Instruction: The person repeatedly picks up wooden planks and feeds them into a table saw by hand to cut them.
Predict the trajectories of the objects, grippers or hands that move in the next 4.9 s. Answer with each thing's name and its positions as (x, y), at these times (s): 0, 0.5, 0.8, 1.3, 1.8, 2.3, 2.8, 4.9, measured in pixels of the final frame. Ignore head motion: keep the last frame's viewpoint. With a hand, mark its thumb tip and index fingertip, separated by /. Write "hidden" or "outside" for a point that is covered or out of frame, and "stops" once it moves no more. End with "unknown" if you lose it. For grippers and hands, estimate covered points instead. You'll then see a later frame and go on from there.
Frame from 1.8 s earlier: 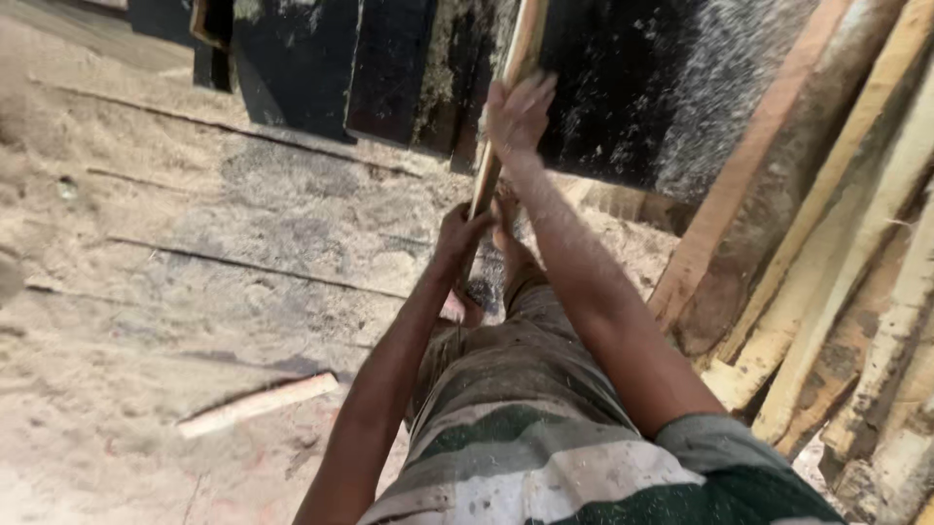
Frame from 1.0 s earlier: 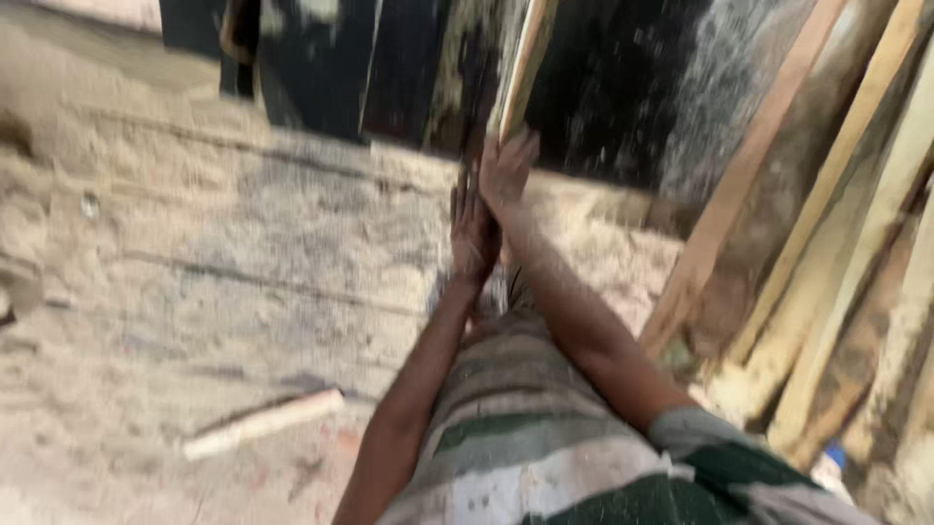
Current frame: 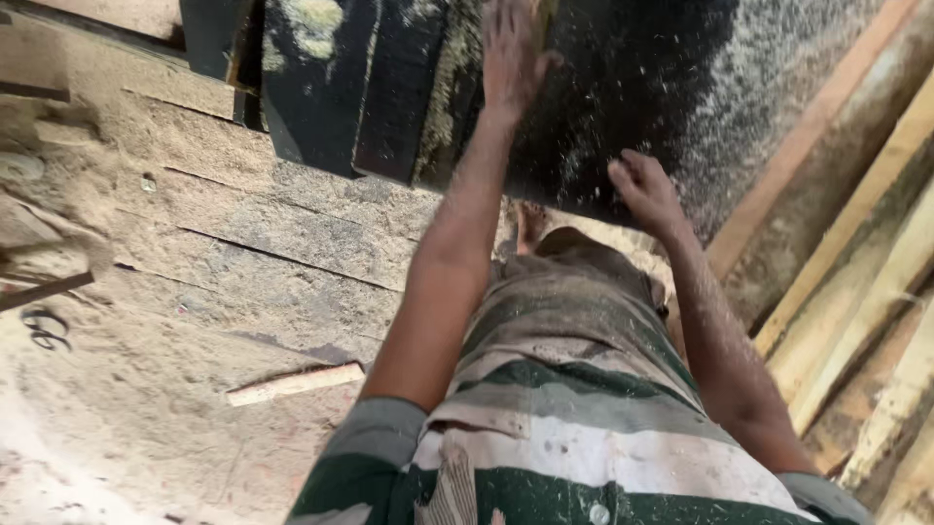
bark-edged pinkish plank: (543, 17) hidden hidden hidden (615, 244) (514, 268) (513, 247) hidden
left hand: (557, 58)/outside (472, 149)/(461, 122) (404, 303)/(385, 295) (406, 384)/(408, 390) (425, 348)/(417, 341) (469, 362)/(480, 357) (475, 352)/(483, 341) (466, 195)/(472, 208)
right hand: (611, 167)/(622, 152) (612, 209)/(631, 187) (588, 223)/(616, 200) (566, 364)/(591, 340) (578, 296)/(657, 288) (477, 372)/(518, 352) (495, 348)/(520, 322) outside

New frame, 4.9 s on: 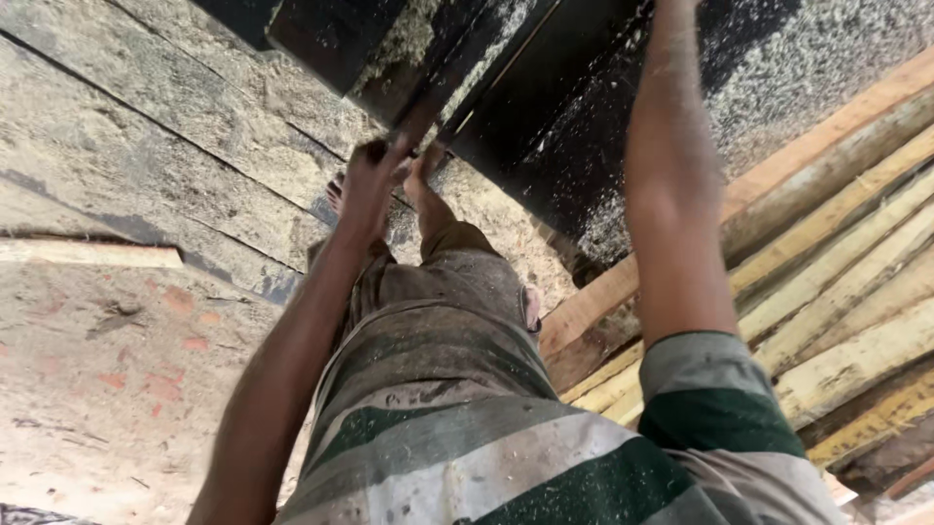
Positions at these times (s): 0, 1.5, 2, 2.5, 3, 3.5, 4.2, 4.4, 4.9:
bark-edged pinkish plank: hidden (460, 208) (437, 147) (507, 44) outside hidden hidden hidden hidden
dark wooden guide strip: (464, 61) outside outside outside outside outside (328, 51) (420, 166) (480, 37)
left hand: (405, 150)/(402, 163) (327, 312)/(320, 289) (338, 254)/(341, 241) (418, 157)/(411, 198) (482, 55)/(497, 89) (284, 93)/(245, 62) (310, 314)/(306, 276) (333, 337)/(322, 303) (426, 204)/(380, 163)
right hand: outside (374, 264)/(420, 234) (417, 179)/(455, 162) (532, 84)/(566, 53) (529, 184)/(544, 146) (471, 147)/(542, 111) (362, 290)/(387, 237) (364, 252)/(428, 229) (507, 69)/(547, 41)

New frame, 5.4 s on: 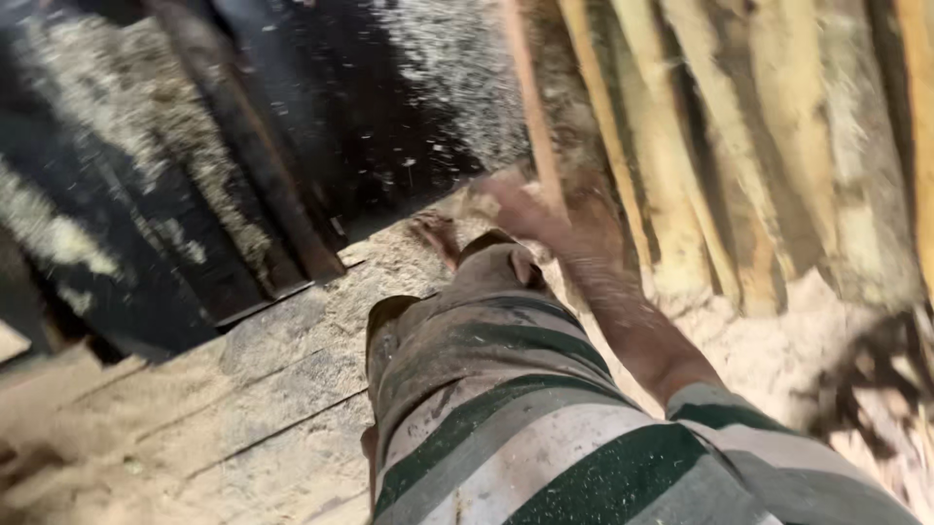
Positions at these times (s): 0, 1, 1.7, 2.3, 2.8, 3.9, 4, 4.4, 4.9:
pale knotty wood strip: (722, 124) (503, 282) (423, 385) (351, 306) (307, 198) (227, 102) (218, 92) (246, 112) hidden
long pale tapered strip: (664, 131) (664, 131) (664, 131) (664, 131) (664, 131) (664, 131) (664, 131) (654, 133) (640, 135)
left hand: (383, 392)/(381, 394) (459, 410)/(463, 376) (505, 496)/(492, 480) (442, 426)/(442, 414) (399, 326)/(412, 332) (296, 152)/(238, 130) (282, 125)/(212, 97) (268, 121)/(200, 116) (431, 350)/(404, 344)
right hand: (467, 214)/(465, 192) (489, 348)/(492, 318) (432, 432)/(442, 388) (362, 340)/(375, 292) (317, 233)/(300, 224) (422, 199)/(423, 183) (440, 214)/(440, 200) (587, 259)/(590, 237) (651, 210)/(691, 173)

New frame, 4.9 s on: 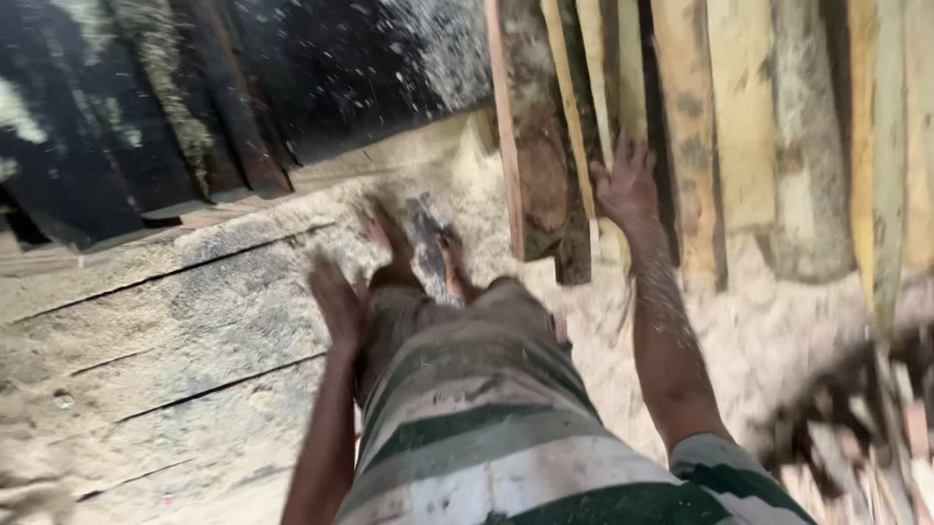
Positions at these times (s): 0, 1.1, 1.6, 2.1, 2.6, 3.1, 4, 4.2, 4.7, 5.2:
long pale tapered strip: (598, 95) (407, 250) (363, 247) (309, 138) (262, 50) outside (252, 95) hidden hidden hidden
thin yellow wood strip: (566, 95) (566, 95) (566, 95) (566, 95) (566, 95) (566, 95) (566, 95) (587, 105) (415, 215) (352, 249)
left hand: (363, 275)/(333, 259) (426, 482)/(428, 468) (378, 393)/(388, 386) (326, 268)/(341, 272) (298, 178)/(248, 151) (248, 67)/(189, 12) (320, 177)/(287, 159) (455, 220)/(447, 208) (408, 393)/(408, 379) (396, 396)/(396, 390)
right hand: (595, 161)/(634, 125) (380, 399)/(407, 351) (313, 262)/(342, 220) (258, 122)/(294, 84) (241, 63)/(270, 21) (221, 23)/(244, 9) (593, 228)/(623, 189) (593, 231)/(617, 215) (449, 399)/(444, 373) (319, 302)/(342, 262)

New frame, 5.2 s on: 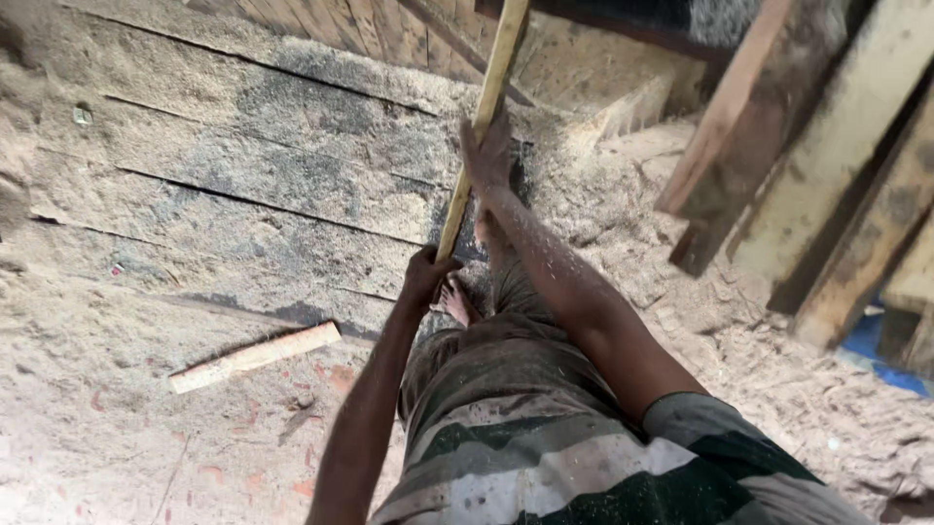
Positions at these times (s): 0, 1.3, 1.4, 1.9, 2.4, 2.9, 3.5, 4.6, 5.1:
thin yellow wood strip: (485, 117) outside outside outside hidden hidden hidden hidden hidden
thick bark-covered timber slab: (744, 109) (744, 109) (744, 109) (744, 109) (744, 109) (749, 117) (754, 105) (559, 252) (508, 331)
left hand: (457, 266)/(453, 265) outside outside outside unknown
right hand: (464, 122)/(501, 104) outside outside outside (664, 9)/outside (746, 207)/(718, 223) (757, 195)/(725, 178) (583, 261)/(541, 254) (520, 413)/(518, 411)

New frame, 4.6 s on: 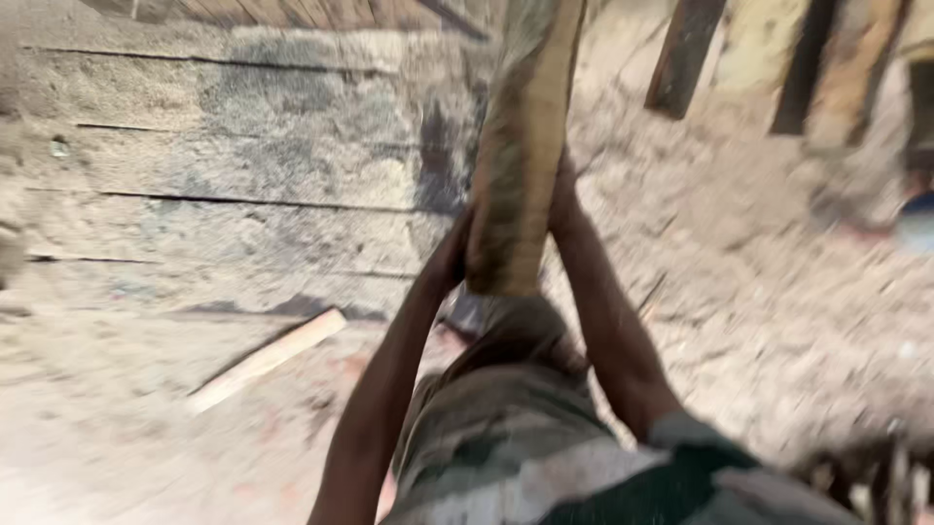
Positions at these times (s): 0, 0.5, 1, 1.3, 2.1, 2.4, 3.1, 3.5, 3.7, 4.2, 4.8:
thick bark-covered timber slab: (525, 139) (476, 257) (449, 243) (423, 195) outside outside outside outside outside outside hidden
left hand: (479, 225)/(493, 218) (443, 337)/(483, 335) (415, 341)/(455, 333) (428, 313)/(420, 303) (419, 139)/(412, 143) (414, 30)/(408, 54) outside outside outside outside outside
right hand: (539, 116)/(498, 130) (504, 298)/(507, 305) (480, 249)/(449, 242) (426, 200)/(458, 176) outside outside outside outside outside outside unknown

